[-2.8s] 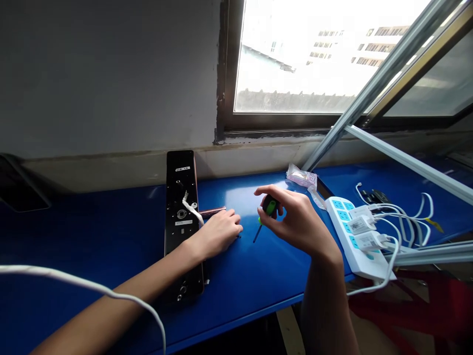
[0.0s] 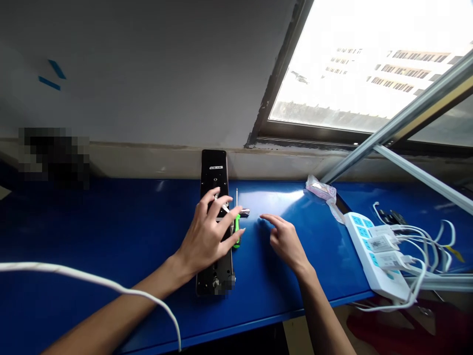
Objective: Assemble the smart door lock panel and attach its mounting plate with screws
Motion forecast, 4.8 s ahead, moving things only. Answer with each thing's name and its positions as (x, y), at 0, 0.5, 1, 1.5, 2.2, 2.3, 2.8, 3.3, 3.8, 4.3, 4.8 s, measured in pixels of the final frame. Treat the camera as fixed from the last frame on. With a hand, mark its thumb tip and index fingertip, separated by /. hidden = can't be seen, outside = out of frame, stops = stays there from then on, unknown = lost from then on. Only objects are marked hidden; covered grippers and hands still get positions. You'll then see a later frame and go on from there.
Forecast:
black mounting plate: (215, 219) (215, 219) (215, 219) (215, 219) (215, 219) (215, 219) (215, 219) (215, 219) (215, 219) (215, 220) (252, 220)
white wrapped connector cable: (224, 207) (224, 207) (224, 207) (224, 207) (224, 207) (224, 207) (224, 207) (224, 207) (224, 207) (224, 207) (279, 218)
left hand: (240, 228)/(242, 209) (259, 249)/(254, 241) (258, 246)/(251, 240) (258, 246)/(251, 240) (258, 246)/(251, 241) (258, 246)/(251, 241) (258, 247)/(251, 242) (250, 243)/(249, 242) (211, 206)/(213, 202) (196, 180)/(203, 180) (241, 188)/(257, 184)
right hand: (275, 230)/(259, 217) (278, 243)/(261, 227) (268, 247)/(254, 238) (277, 242)/(262, 230) (270, 242)/(254, 237) (270, 243)/(253, 239) (273, 243)/(257, 238) (273, 232)/(257, 228) (231, 195)/(224, 188) (212, 181)/(210, 184) (259, 172)/(253, 171)

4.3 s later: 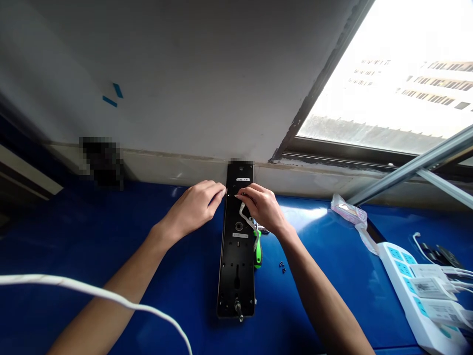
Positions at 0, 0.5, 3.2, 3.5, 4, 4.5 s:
black mounting plate: (239, 236) (288, 246) hidden (311, 253) stops
white wrapped connector cable: (248, 220) (311, 244) (265, 240) stops
left hand: (225, 194)/(230, 193) (275, 209)/(291, 205) (270, 252)/(271, 256) (277, 261)/(274, 268) (283, 262)/(278, 271) (271, 228)/(271, 227)
right hand: (239, 195)/(236, 197) (297, 195)/(292, 194) unknown

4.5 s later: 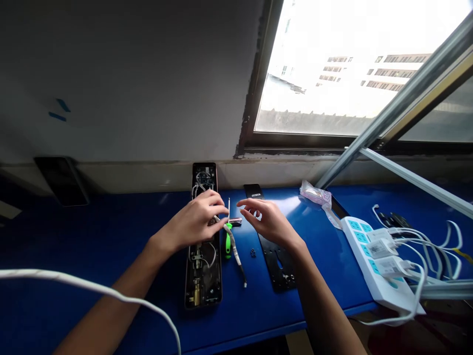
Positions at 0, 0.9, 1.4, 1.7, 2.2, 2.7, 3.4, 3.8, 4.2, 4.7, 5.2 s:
white wrapped connector cable: (233, 243) (233, 243) (220, 217) (214, 215) (214, 215) (209, 216) (273, 226) (267, 232) stops
left hand: (228, 219)/(231, 218) (201, 192)/(206, 183) (199, 189)/(202, 177) (204, 189)/(204, 176) (204, 188)/(204, 176) (205, 192)/(214, 182) (250, 196)/(251, 197) (247, 220)/(248, 220) (247, 223)/(246, 223) (216, 209)/(218, 210) (192, 215)/(187, 214)
right hand: (241, 212)/(235, 208) (213, 197)/(205, 185) (214, 186)/(203, 185) (214, 183)/(204, 182) (216, 184)/(205, 181) (216, 185)/(209, 185) (269, 220)/(264, 218) (256, 224)/(258, 226) (259, 226)/(255, 224) (235, 216)/(232, 211) (226, 232)/(225, 228)

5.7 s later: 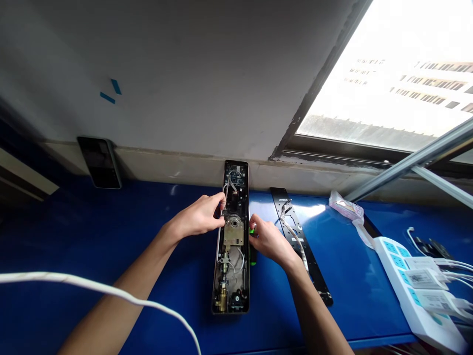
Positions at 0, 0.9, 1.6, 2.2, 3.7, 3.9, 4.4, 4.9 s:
square metal cover plate: (234, 231) (230, 234) (240, 240) (273, 236) hidden hidden (277, 240) (277, 240)
left hand: (225, 220)/(222, 214) (232, 234)/(234, 226) (244, 234)/(238, 230) (277, 232)/(275, 229) (231, 229)/(229, 229) (233, 229)/(231, 230) (277, 230)/(273, 233) (279, 239)/(276, 239)
right hand: (250, 235)/(251, 230) (248, 228)/(254, 228) (253, 229)/(260, 231) (301, 231)/(303, 235) (244, 226)/(245, 230) (245, 223)/(247, 228) (293, 225)/(288, 231) (298, 227)/(293, 234)

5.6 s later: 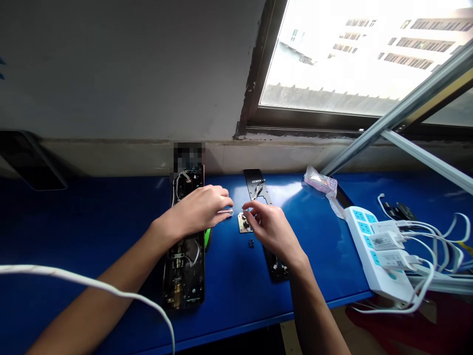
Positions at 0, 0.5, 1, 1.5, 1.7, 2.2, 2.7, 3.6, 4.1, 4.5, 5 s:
green and black screwdriver: (208, 235) (212, 227) (229, 196) (133, 215) (138, 215) (129, 221) (151, 214) (143, 226) (141, 226) stops
left hand: (231, 214)/(230, 213) (181, 212)/(185, 192) (174, 216)/(178, 204) (174, 227)/(179, 215) (173, 228)/(180, 223) (172, 230)/(181, 228) stops
right hand: (245, 211)/(241, 213) (209, 226)/(208, 232) (231, 205)/(234, 192) (146, 213)/(147, 192) (148, 209)/(146, 194) (140, 211)/(138, 198) (149, 192)/(169, 201) (157, 226)/(137, 206) (157, 213)/(142, 199) (157, 221)/(126, 198) (154, 217)/(140, 203)

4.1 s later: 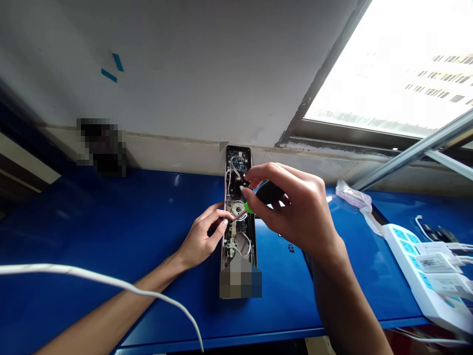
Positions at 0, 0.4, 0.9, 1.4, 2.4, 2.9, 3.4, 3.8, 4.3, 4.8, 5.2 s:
green and black screwdriver: (260, 199) (258, 199) (259, 199) (258, 200) (282, 192) (329, 210) (344, 211) (323, 206) (259, 196) (251, 200) (255, 201)
small black screw: hidden hidden hidden hidden (240, 219) (255, 229) (268, 239) (278, 246) stops
left hand: (228, 222)/(234, 220) (228, 221)/(234, 221) (228, 221)/(234, 221) (228, 221)/(233, 220) (236, 227)/(240, 219) (276, 237)/(272, 240) (276, 238)/(275, 244) (255, 226)/(267, 223) (214, 224)/(221, 210) (223, 235)/(231, 220) (222, 238)/(233, 228)
right hand: (254, 195)/(245, 181) (252, 202)/(237, 177) (251, 197)/(244, 183) (251, 208)/(238, 174) (280, 198)/(271, 169) (327, 213)/(306, 191) (341, 214)/(324, 192) (321, 213)/(306, 191) (256, 203)/(247, 184) (251, 207)/(238, 190) (253, 205)/(241, 187)

